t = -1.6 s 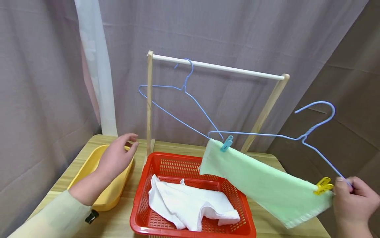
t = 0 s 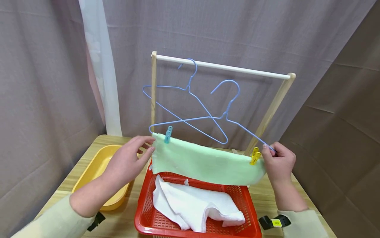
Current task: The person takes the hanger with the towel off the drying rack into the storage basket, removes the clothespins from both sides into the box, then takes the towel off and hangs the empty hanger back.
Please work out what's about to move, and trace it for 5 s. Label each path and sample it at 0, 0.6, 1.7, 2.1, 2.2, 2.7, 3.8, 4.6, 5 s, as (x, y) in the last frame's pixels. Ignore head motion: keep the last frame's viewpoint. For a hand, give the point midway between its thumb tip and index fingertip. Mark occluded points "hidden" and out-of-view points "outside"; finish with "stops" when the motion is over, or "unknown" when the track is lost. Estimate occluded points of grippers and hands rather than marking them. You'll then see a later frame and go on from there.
blue wire hanger: (224, 118) (212, 120) (210, 122) (210, 123) (210, 123) (211, 124) (211, 123) stops
light green towel: (205, 163) (199, 167) (197, 168) (198, 169) (198, 169) (196, 169) (195, 169) (193, 167) (193, 166)
teal clothespin: (169, 134) (158, 139) (157, 140) (156, 141) (156, 141) (156, 144) (152, 145) (148, 141) (144, 142)
yellow clothespin: (255, 156) (245, 157) (242, 158) stops
left hand: (162, 146) (163, 144) (163, 139) (164, 140) (164, 140) (163, 144) (157, 143) (151, 138) (149, 138)
right hand: (274, 151) (263, 151) (260, 152) stops

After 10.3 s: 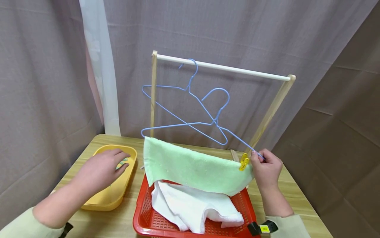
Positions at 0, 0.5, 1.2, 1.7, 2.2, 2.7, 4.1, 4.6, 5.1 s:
light green towel: (196, 169) (196, 168) (196, 168) (196, 168) (197, 171) (199, 175) (187, 165) stops
left hand: (136, 161) (143, 160) (172, 160) (191, 157) (206, 155) (214, 157) (245, 159) (249, 160) (250, 159)

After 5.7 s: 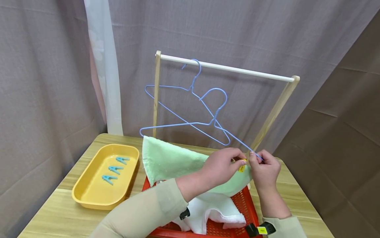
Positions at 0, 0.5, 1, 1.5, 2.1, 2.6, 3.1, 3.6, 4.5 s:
light green towel: (191, 164) (191, 164) (190, 164) (189, 163) (198, 169) stops
yellow clothespin: (242, 165) (242, 163) (243, 158) (239, 159) (221, 158) (192, 156) (171, 156) (157, 161) (127, 164)
left hand: (251, 161) (250, 157) (251, 152) (247, 155) (230, 157) (204, 156) (184, 156) (170, 161) (141, 165)

